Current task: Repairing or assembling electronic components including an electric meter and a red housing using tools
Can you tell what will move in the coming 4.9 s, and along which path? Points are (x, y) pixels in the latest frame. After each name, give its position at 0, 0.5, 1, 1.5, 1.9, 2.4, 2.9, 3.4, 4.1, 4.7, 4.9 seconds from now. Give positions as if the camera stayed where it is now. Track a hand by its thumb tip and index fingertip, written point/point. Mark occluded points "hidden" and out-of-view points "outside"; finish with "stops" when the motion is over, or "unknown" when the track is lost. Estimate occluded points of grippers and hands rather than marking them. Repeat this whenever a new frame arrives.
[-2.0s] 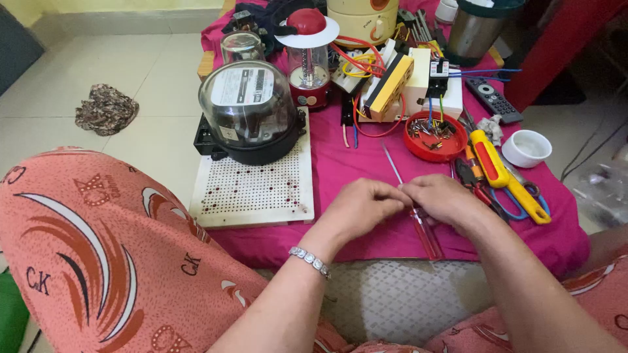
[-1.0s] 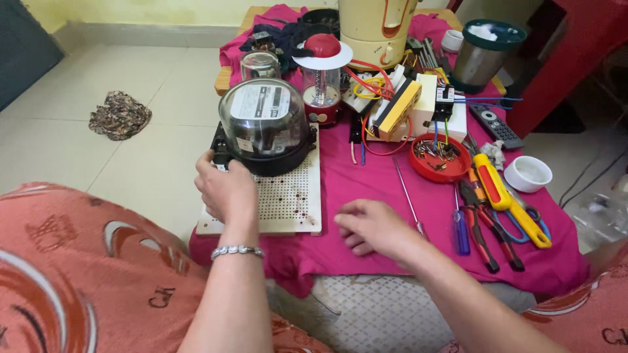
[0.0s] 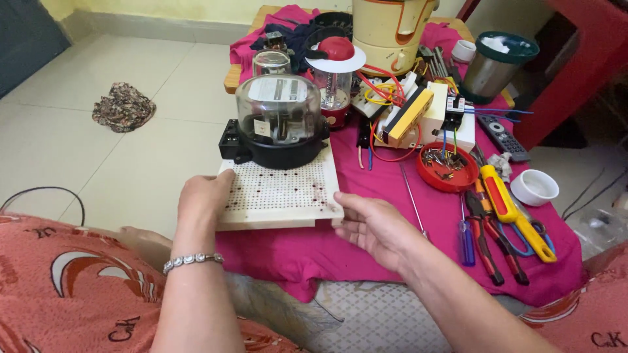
electric meter on white perforated board: (280, 150) (287, 155) (301, 162) (311, 160) (318, 159) (324, 159) (345, 161) (322, 176) (353, 182) (331, 178) (335, 179)
left hand: (229, 178)/(220, 184) (238, 181)/(233, 194) (269, 198)/(267, 212) (273, 177)/(283, 190) (277, 188)/(296, 192) (243, 166)/(264, 168) (225, 162)/(280, 161) (236, 192)/(263, 184) (271, 197)/(286, 198) (248, 198)/(259, 198) (260, 195)/(265, 199)
right hand: (334, 195)/(337, 201) (329, 181)/(338, 193) (360, 174)/(361, 183) (405, 142)/(378, 171) (359, 198)/(342, 197) (372, 203)/(362, 203) (415, 207)/(405, 199) (400, 213)/(391, 202) (412, 202)/(419, 202) (388, 199)/(394, 199) (392, 196)/(400, 196)

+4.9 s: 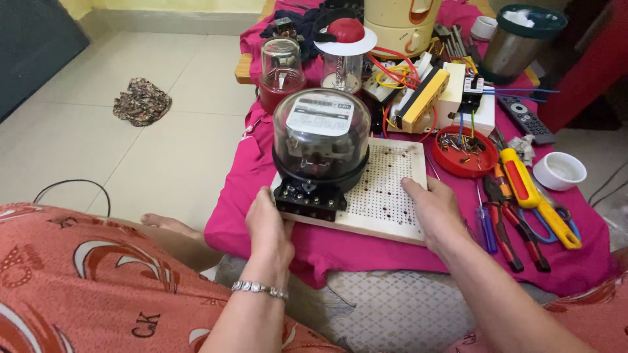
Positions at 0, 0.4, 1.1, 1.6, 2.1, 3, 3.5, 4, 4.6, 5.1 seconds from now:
electric meter on white perforated board: (341, 165) (348, 167) (351, 168) (357, 167) (355, 166) (360, 170) (361, 175) (359, 174) (361, 168) (365, 170)
left hand: (266, 184)/(272, 188) (276, 190)/(273, 210) (278, 152)/(288, 155) (278, 139)/(294, 128) (278, 146)/(292, 133) (282, 132)/(298, 132) (284, 142)/(304, 143) (286, 141)/(304, 142) (288, 136)/(301, 149) (288, 137)/(302, 151)
right hand: (401, 181)/(411, 180) (407, 179)/(419, 177) (414, 192)/(429, 169) (408, 181)/(416, 166) (412, 172)/(414, 167) (422, 182)/(423, 174) (422, 192)/(418, 185) (420, 191)/(416, 183) (421, 187)/(417, 179) (416, 187)/(416, 176)

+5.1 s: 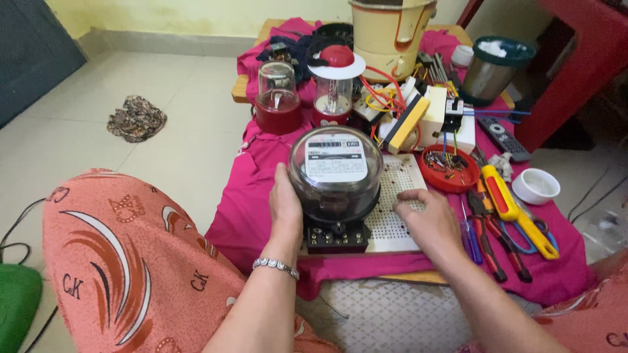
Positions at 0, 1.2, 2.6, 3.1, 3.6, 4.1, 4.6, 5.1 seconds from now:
electric meter on white perforated board: (353, 192) (288, 178) (327, 183) (296, 165) (293, 160) stops
left hand: (284, 161)/(295, 173) (220, 141)/(232, 157) (265, 144)/(270, 156) (233, 126)/(238, 137) (229, 121)/(236, 137) (236, 111)/(247, 126) (276, 81)/(249, 47) (278, 78)/(254, 51)
right hand: (399, 209)/(399, 199) (335, 189)/(337, 183) (403, 215)/(387, 197) (367, 200)/(349, 184) (359, 194)/(342, 177) (351, 153)/(347, 143) (291, 52)/(282, 76) (281, 65)/(274, 87)

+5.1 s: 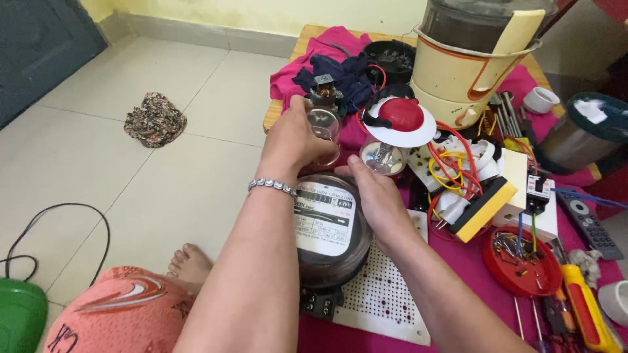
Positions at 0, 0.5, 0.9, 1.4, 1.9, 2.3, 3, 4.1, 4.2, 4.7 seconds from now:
clear mixer jar with red base: (320, 139) (318, 111) (423, 233) (425, 281) (438, 285) (423, 274) (430, 277) (423, 275) stops
small grey cleaning rag: (585, 264) (585, 264) (585, 264) (585, 264) (585, 264) (585, 264) hidden (625, 305) (625, 306) outside
left hand: (333, 150)/(308, 112) (357, 135)/(288, 89) (481, 291)/(418, 210) (466, 297)/(415, 256) (457, 294)/(417, 268) (457, 300)/(439, 284) (437, 282)/(457, 288) (423, 285)/(451, 289) stops
right hand: (348, 157)/(331, 171) (399, 196)/(373, 201) (526, 275)/(476, 254) (543, 350)/(481, 307) outside/(488, 317) (581, 300)/(549, 300) (575, 275)/(566, 271) outside outside outside

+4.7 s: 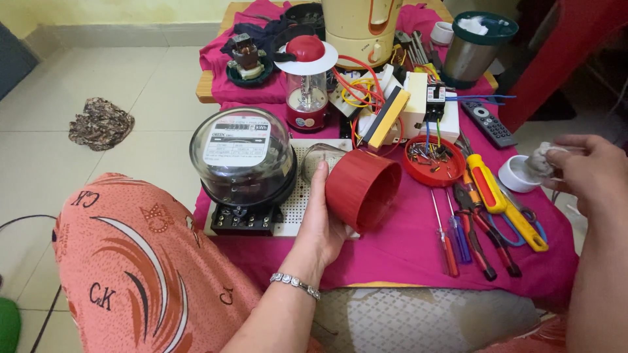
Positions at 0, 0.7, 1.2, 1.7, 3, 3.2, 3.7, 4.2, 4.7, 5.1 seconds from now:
small grey cleaning rag: (541, 161) (544, 158) (543, 158) (548, 157) hidden hidden hidden hidden hidden (560, 134)
right hand: (555, 154)/(564, 142) (545, 154)/(561, 149) (554, 147)/(555, 149) (539, 172)/(551, 146) (541, 145)/(536, 137) (543, 126)/(546, 142) (571, 118)/(547, 142) (566, 116)/(541, 137) (571, 115)/(548, 137) (596, 105)/(553, 106)

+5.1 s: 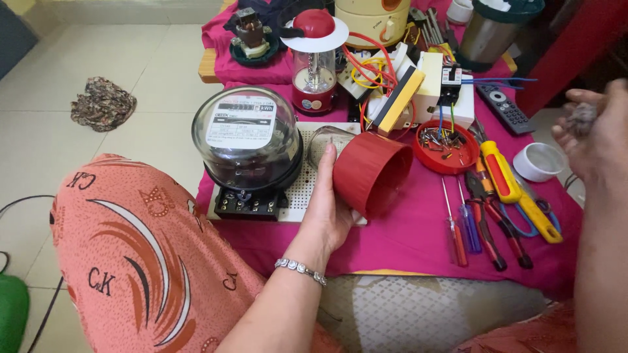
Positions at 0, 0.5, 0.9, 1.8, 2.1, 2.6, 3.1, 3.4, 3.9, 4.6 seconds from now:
clear mixer jar with red base: (362, 168) (363, 169) (348, 169) (364, 162) (359, 148) (357, 149) (353, 160) (355, 164) (363, 167) (363, 169)
small grey cleaning rag: (581, 119) (457, 147) (396, 164) (437, 162) (424, 176) (428, 168) (406, 187) (415, 176) (424, 177) (412, 184)
left hand: (326, 149)/(362, 157) (338, 149)/(363, 159) (350, 140)/(333, 154) (321, 130)/(358, 145) (323, 136)/(352, 145) (310, 137)/(353, 148) (312, 127)/(352, 159) (316, 129)/(352, 158) (337, 133)/(329, 161) (327, 134)/(336, 159)
right hand: (623, 87)/(574, 89) (445, 147)/(444, 136) (394, 174)/(393, 155) (437, 158)/(440, 145) (423, 168)/(425, 157) (433, 158)/(435, 148) (401, 191)/(406, 184) (415, 179)/(418, 173) (409, 185)/(414, 182) (415, 183)/(417, 177)

